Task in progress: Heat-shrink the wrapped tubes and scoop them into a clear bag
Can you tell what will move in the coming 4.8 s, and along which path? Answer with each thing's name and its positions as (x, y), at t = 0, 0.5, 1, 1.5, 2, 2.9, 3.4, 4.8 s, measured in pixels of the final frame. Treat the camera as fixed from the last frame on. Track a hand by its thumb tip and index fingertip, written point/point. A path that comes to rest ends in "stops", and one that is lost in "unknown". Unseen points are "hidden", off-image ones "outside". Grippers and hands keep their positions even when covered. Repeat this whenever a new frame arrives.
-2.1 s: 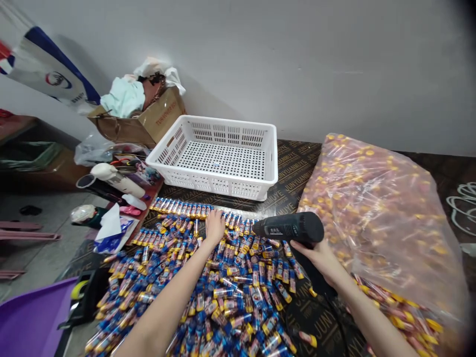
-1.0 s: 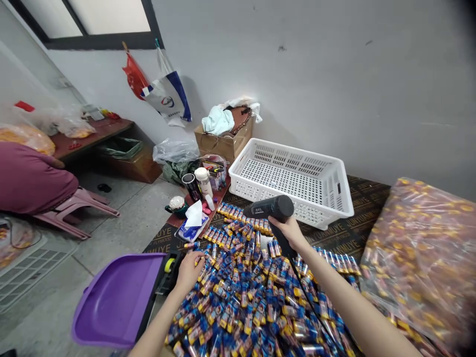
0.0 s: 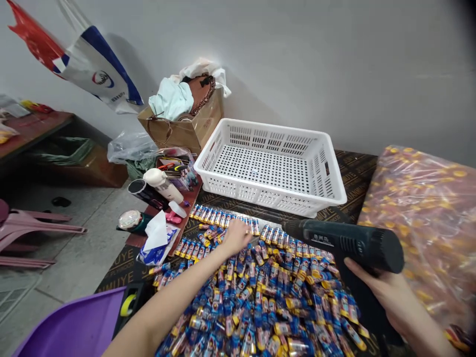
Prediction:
black heat gun: (353, 248) (284, 225) (260, 214) (217, 205) (271, 222) (229, 219) (240, 266) outside
pile of blue and yellow wrapped tubes: (260, 293) (246, 293) (240, 291) (222, 289) (235, 294) (223, 310) (224, 336) outside
left hand: (251, 235)/(251, 234) (234, 240)/(232, 238) (217, 232)/(210, 223) (203, 255)/(206, 247) (209, 234)/(209, 227) (173, 315)/(178, 309) (169, 338)/(176, 330) outside
right hand: (343, 260)/(342, 247) (279, 236)/(277, 227) (255, 226)/(255, 218) (211, 217)/(214, 211) (264, 235)/(267, 224) (224, 234)/(228, 226) (234, 290)/(238, 269) outside

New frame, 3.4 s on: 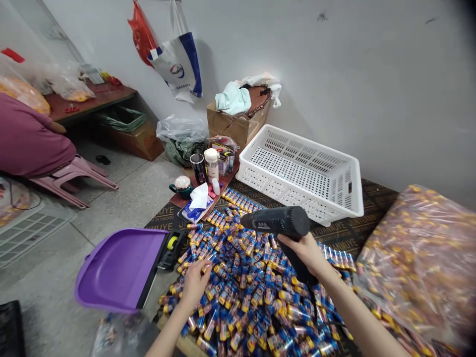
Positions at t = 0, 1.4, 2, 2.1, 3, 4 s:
black heat gun: (283, 224) outside (463, 304) outside outside outside
pile of blue and yellow wrapped tubes: (249, 278) (309, 334) (298, 300) (295, 296) (296, 288) (280, 283)
left hand: (210, 266)/(212, 265) outside (300, 261)/(299, 259) (320, 252)/(318, 251) (329, 275)/(329, 259) (333, 262)/(314, 245)
right hand: (279, 235)/(277, 228) outside/(470, 337) (467, 322)/(446, 300) outside outside outside

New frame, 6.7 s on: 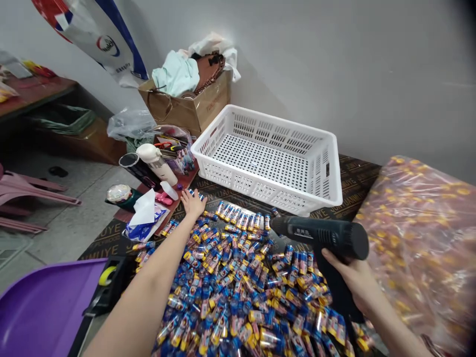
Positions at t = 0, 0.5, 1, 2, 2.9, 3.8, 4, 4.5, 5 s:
black heat gun: (327, 237) (291, 220) (230, 191) outside outside outside outside outside outside
pile of blue and yellow wrapped tubes: (238, 283) (233, 283) (222, 281) (229, 292) stops
left hand: (206, 196)/(195, 188) (208, 200)/(205, 192) (180, 198)/(186, 195) outside outside outside outside outside outside
right hand: (322, 247)/(322, 238) (285, 232)/(284, 225) (223, 204)/(225, 196) outside outside outside outside unknown

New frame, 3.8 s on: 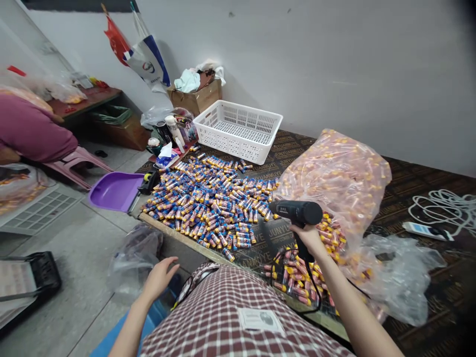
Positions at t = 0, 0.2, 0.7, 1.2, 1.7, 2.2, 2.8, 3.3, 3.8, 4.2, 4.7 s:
black heat gun: (300, 213) (285, 222) (273, 246) (254, 210) (227, 184) (203, 170) (227, 187) (242, 221) (225, 196) (217, 196) (206, 207)
left hand: (178, 264)/(180, 260) (176, 269)/(178, 265) (180, 271)/(182, 266) (166, 270)/(168, 266) (157, 230)/(161, 228) (142, 218)/(147, 218) (188, 216)/(196, 202) (217, 192)/(224, 182) (173, 187)/(177, 183) (161, 203)/(165, 200) (161, 201)/(164, 198)
right hand: (289, 225)/(291, 225) (280, 237)/(281, 232) (268, 261)/(267, 252) (245, 222)/(248, 223) (218, 193)/(223, 192) (193, 179)/(200, 179) (213, 196)/(221, 200) (224, 224)/(232, 232) (212, 202)/(218, 204) (204, 202)/(209, 204) (196, 214)/(202, 214)

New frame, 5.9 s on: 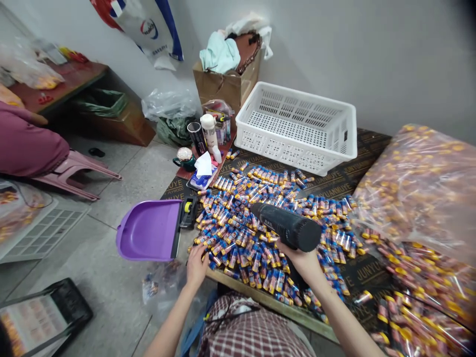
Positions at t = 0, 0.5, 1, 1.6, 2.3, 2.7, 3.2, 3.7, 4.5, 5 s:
black heat gun: (289, 226) (286, 196) (341, 186) (315, 185) (281, 198) (262, 199) (246, 187) (248, 226) (237, 259) (426, 292)
pile of blue and yellow wrapped tubes: (260, 226) (263, 223) (270, 223) (270, 225) (267, 223) (267, 224) (266, 226) (267, 225) (275, 237) (275, 237)
left hand: (206, 253)/(208, 246) (212, 237)/(214, 231) (248, 189)/(241, 179) (278, 212)/(274, 198) (212, 235)/(214, 230) (210, 239)/(212, 234) (203, 248)/(206, 242) (199, 254)/(202, 249) (196, 298)/(198, 290) (260, 309)/(258, 300)
right hand: (278, 244)/(279, 234) (278, 209)/(278, 207) (326, 192)/(330, 189) (304, 195)/(304, 193) (275, 211)/(275, 209) (257, 213)/(259, 212) (240, 200)/(242, 195) (244, 244)/(246, 239) (243, 281)/(239, 267) (421, 321)/(408, 301)

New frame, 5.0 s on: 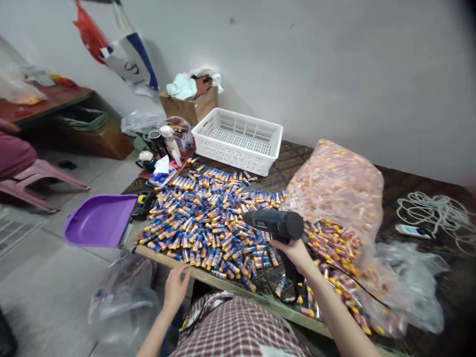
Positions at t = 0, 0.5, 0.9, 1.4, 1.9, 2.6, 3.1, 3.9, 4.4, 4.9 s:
black heat gun: (278, 224) (321, 207) (321, 213) (317, 225) (296, 216) (288, 217) (303, 220) (263, 208) (240, 201) (265, 213)
pile of blue and yellow wrapped tubes: (212, 220) (220, 221) (225, 217) (221, 215) (220, 214) (217, 216) (214, 217) stops
left hand: (187, 272)/(189, 268) (234, 266)/(240, 252) (259, 238)/(265, 223) (256, 210)/(259, 199) (232, 218)/(230, 206) (243, 227)/(243, 218) (233, 213)/(224, 203) (211, 241)/(213, 234) (180, 235)/(181, 230) (211, 223)/(202, 209)
right hand: (271, 240)/(273, 234) (312, 213)/(312, 214) (313, 221)/(312, 223) (308, 232)/(309, 230) (288, 224)/(288, 226) (280, 227)/(281, 228) (291, 230)/(294, 230) (254, 219)/(259, 217) (231, 211)/(235, 211) (254, 224)/(259, 224)

